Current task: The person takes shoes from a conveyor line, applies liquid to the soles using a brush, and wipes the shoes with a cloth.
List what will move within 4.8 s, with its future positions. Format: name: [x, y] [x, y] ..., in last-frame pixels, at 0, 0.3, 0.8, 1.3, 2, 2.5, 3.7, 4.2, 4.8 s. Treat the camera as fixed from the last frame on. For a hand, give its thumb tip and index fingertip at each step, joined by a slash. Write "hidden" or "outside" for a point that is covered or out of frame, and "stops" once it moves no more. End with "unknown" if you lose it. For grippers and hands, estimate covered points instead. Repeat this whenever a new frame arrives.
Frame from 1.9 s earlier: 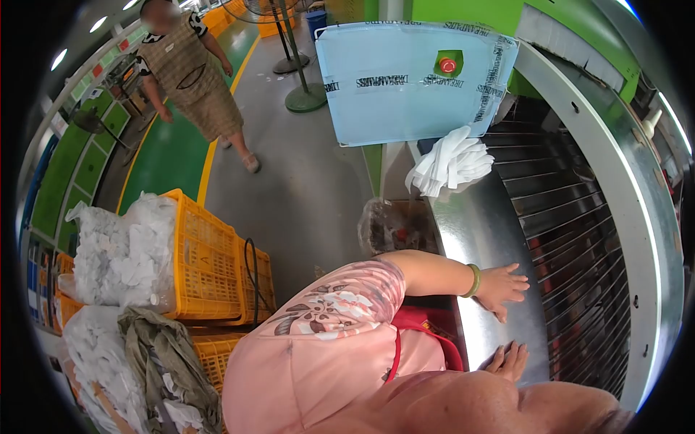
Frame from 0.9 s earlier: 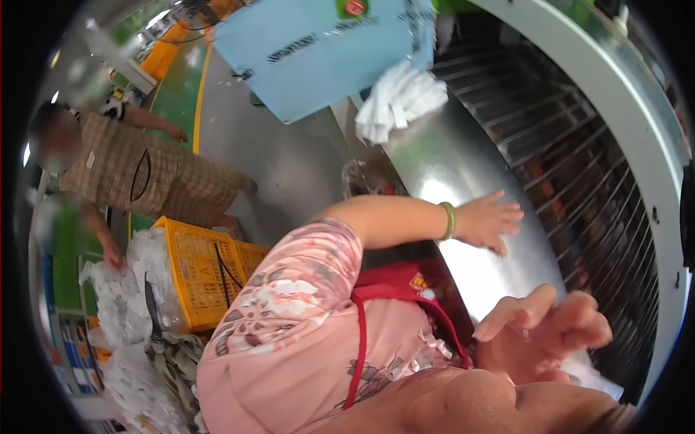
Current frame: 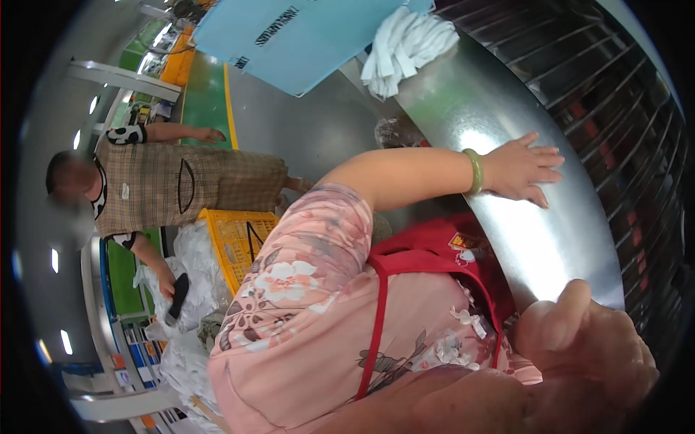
right hand: [636, 385]/[624, 386] [636, 381]/[623, 399] [573, 373]/[522, 403] [640, 370]/[616, 406] [593, 394]/[603, 403] [506, 373]/[476, 363] [570, 418]/[590, 388] [572, 415]/[587, 399] [664, 305]/[660, 304]

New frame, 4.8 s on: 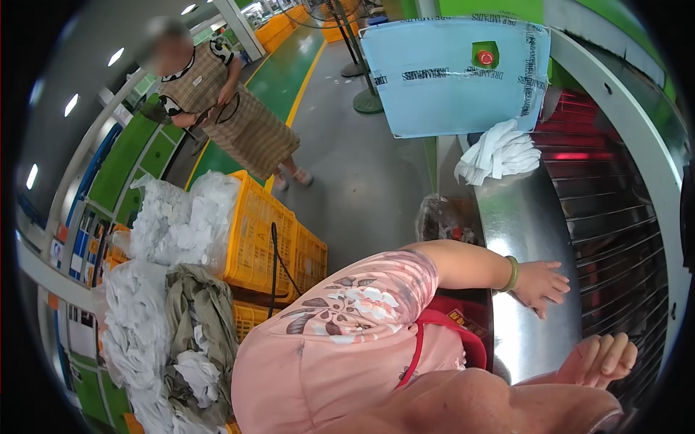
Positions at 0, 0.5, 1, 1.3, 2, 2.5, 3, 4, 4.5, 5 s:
left hand: [541, 320]/[558, 304] [541, 319]/[558, 304] [541, 317]/[560, 302] [543, 317]/[562, 299] [539, 320]/[555, 304] [526, 328]/[545, 297] stops
right hand: [623, 365]/[621, 364] [641, 371]/[619, 391] unknown

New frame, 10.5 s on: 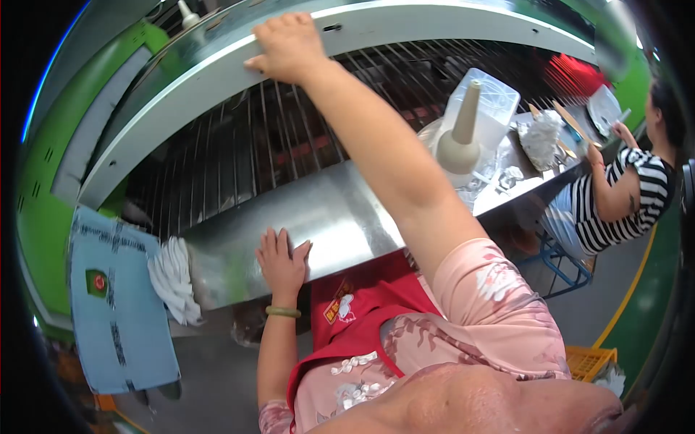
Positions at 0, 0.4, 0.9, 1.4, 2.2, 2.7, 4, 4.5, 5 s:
left hand: [307, 246]/[285, 231] [302, 247]/[281, 232] [303, 247]/[282, 232] [304, 246]/[282, 232] [304, 245]/[280, 233] [303, 247]/[277, 234] [260, 204]/[244, 197] [266, 209]/[247, 198] [255, 201]/[237, 191]
right hand: [248, 63]/[260, 33] [246, 58]/[263, 35] [246, 59]/[261, 36] [244, 56]/[259, 39] [243, 52]/[252, 31] [243, 51]/[248, 37] [247, 117]/[246, 109] [244, 105]/[246, 97] [254, 102]/[258, 98]

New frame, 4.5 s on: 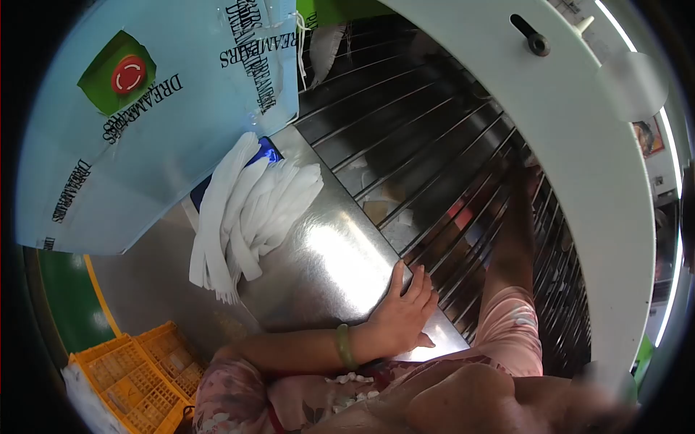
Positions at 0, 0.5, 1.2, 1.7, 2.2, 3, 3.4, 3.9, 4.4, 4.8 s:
silver shoe on a green last: hidden hidden [441, 430] [440, 425] [437, 405] [423, 421] [426, 420] [430, 420] [440, 429] [429, 423]
left hand: [430, 340]/[432, 292] [437, 327]/[443, 287] outside/[449, 420] outside/[442, 417] [421, 416]/[438, 405] [429, 431]/[448, 413] [433, 429]/[451, 411] [437, 430]/[456, 411] outside/[462, 421] [443, 416]/[454, 404]
right hand: [514, 164]/[522, 161] [541, 222]/[540, 215] outside outside outside outside outside outside outside outside

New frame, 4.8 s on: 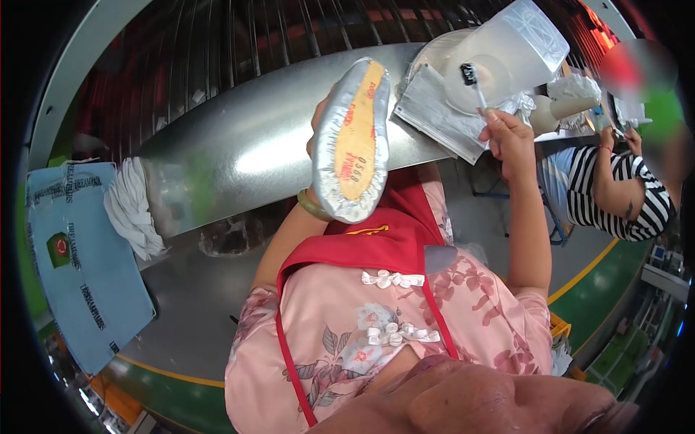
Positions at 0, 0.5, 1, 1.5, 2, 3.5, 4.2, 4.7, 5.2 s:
silver shoe on a green last: [352, 141] [364, 145] [368, 147] [366, 147] hidden [364, 147] [362, 146] [366, 149] [366, 142]
white toothbrush with black bristles: [480, 95] [391, 128] [398, 109] [398, 90] [399, 79] [394, 104] [390, 151] [393, 89] [383, 116]
left hand: [337, 121]/[344, 102] [376, 130]/[346, 94] [379, 123]/[345, 89] [378, 129]/[347, 96] unknown
right hand: [488, 115]/[480, 114] [416, 155]/[412, 147] [417, 135]/[415, 127] [416, 112]/[415, 109] [418, 103]/[420, 97] [417, 128]/[418, 117] [418, 176]/[413, 173] [414, 112]/[414, 106] [412, 135]/[410, 123]

